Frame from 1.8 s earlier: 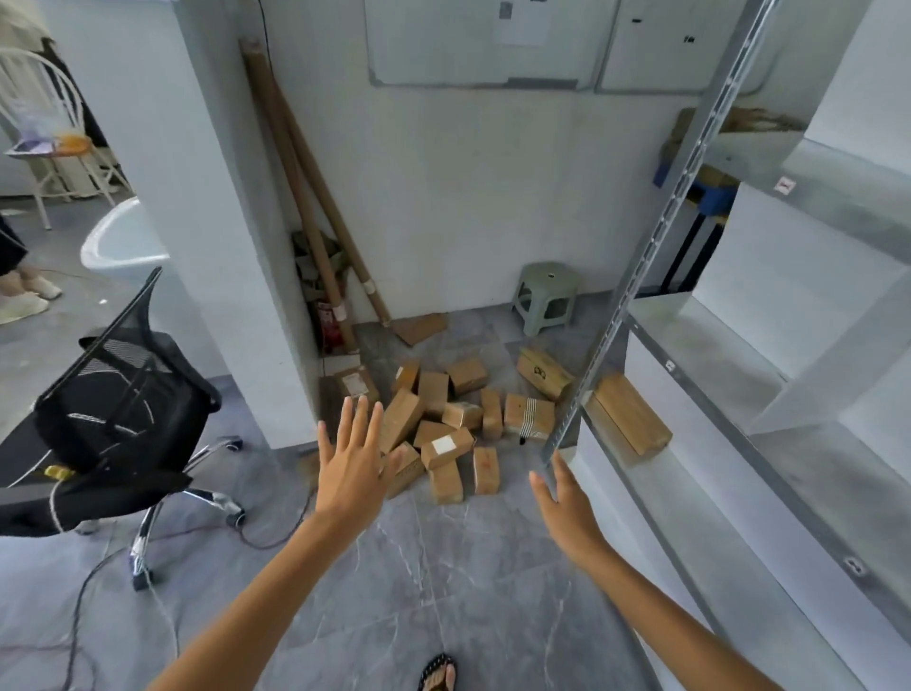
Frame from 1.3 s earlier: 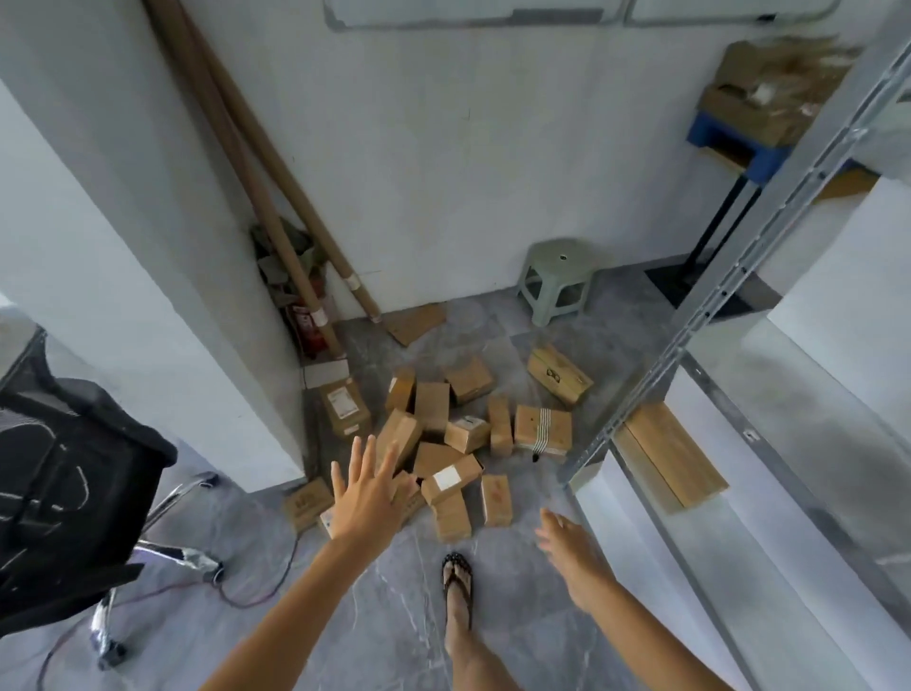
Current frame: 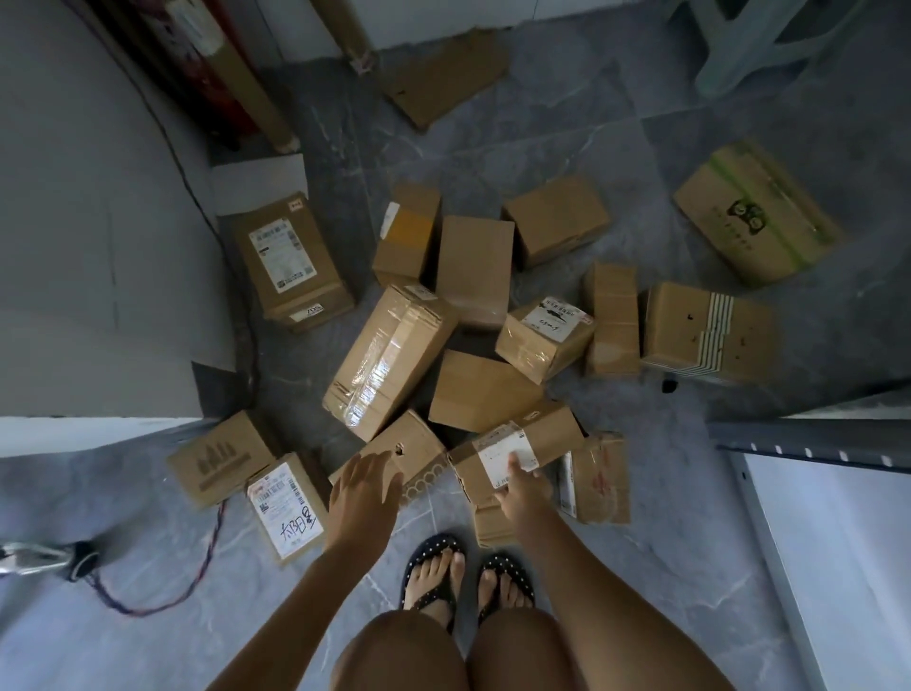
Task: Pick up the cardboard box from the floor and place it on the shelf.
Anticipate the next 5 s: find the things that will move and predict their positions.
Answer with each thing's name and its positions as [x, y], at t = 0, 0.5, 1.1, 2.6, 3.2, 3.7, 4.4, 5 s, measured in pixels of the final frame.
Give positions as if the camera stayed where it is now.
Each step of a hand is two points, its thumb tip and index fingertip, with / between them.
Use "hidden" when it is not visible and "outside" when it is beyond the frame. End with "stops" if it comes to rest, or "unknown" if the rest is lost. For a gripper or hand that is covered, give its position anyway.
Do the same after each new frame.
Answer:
long flat cardboard box with white label: [515, 449] [892, 107] hidden hidden hidden hidden hidden hidden

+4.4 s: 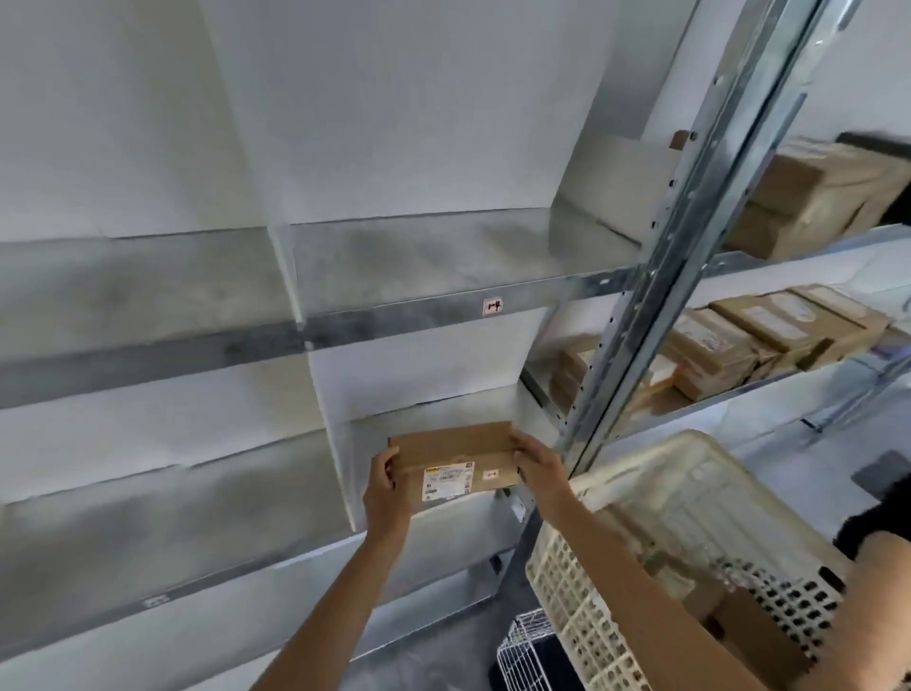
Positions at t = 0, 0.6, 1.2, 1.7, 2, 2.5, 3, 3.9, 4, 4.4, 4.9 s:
long flat cardboard box with white label: [453, 463] [425, 428] [424, 422] [424, 422] hidden hidden hidden hidden hidden hidden hidden
left hand: [414, 462]/[401, 448] [407, 465]/[378, 433] [425, 490]/[408, 443] unknown
right hand: [518, 461]/[511, 438] [480, 434]/[466, 410] [486, 466]/[476, 438] outside outside unknown

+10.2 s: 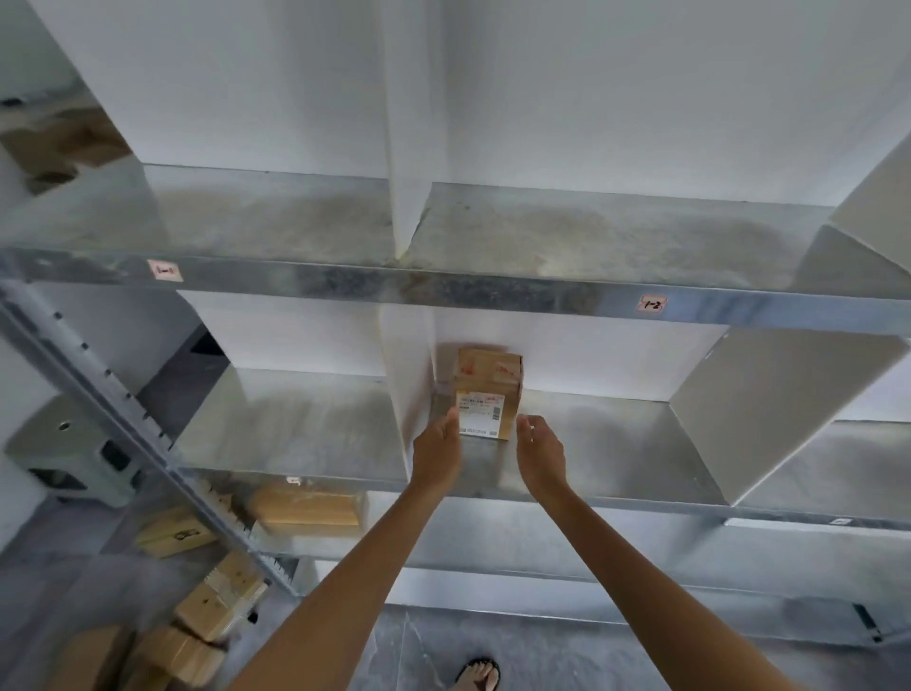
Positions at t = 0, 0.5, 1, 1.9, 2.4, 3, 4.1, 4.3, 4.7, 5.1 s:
left hand: [452, 408]/[464, 427] [225, 574]/[245, 593] outside outside outside outside outside outside outside outside
right hand: [522, 417]/[519, 422] [364, 548]/[350, 560] outside [39, 634]/[33, 643] [6, 645]/[10, 654] outside outside outside [8, 690]/outside outside

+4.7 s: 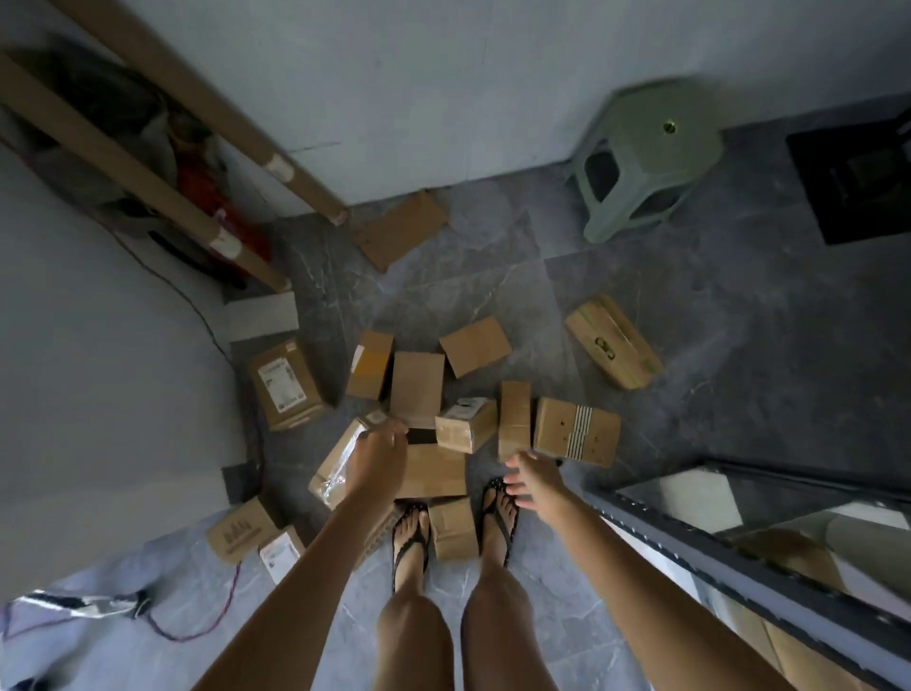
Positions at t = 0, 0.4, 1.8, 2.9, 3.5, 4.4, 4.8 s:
right hand: [514, 464]/[504, 474] [463, 417]/[463, 420] unknown

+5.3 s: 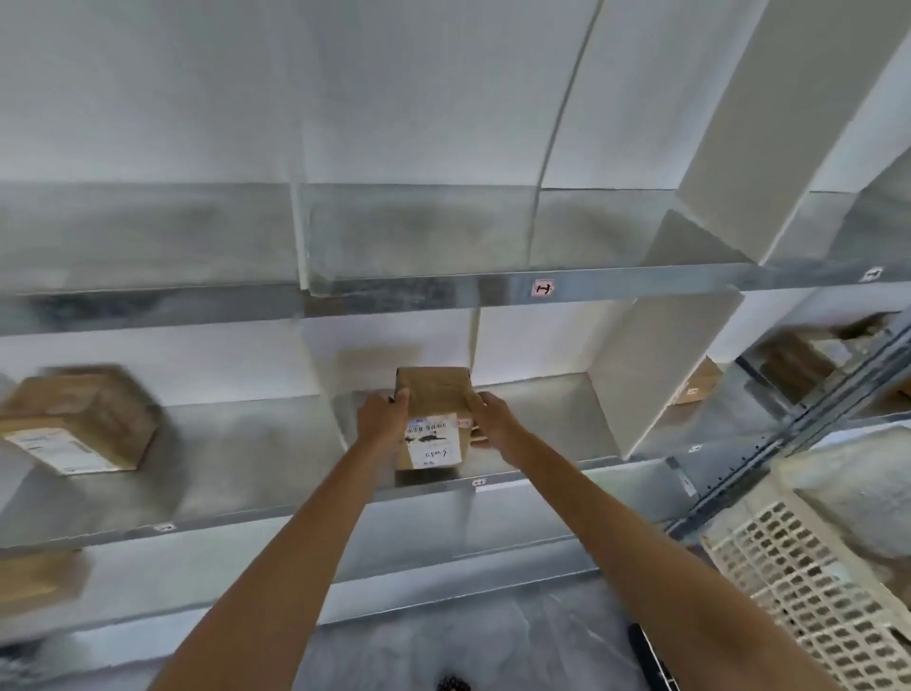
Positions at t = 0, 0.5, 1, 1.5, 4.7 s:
small cardboard box with handwritten label: [433, 419] [404, 413] [413, 402] [413, 402] hidden
left hand: [405, 387]/[401, 414] [379, 396]/[391, 408] [337, 508]/[347, 526] outside outside
right hand: [466, 390]/[460, 405] [438, 380]/[435, 389] [434, 471]/[432, 482] outside unknown

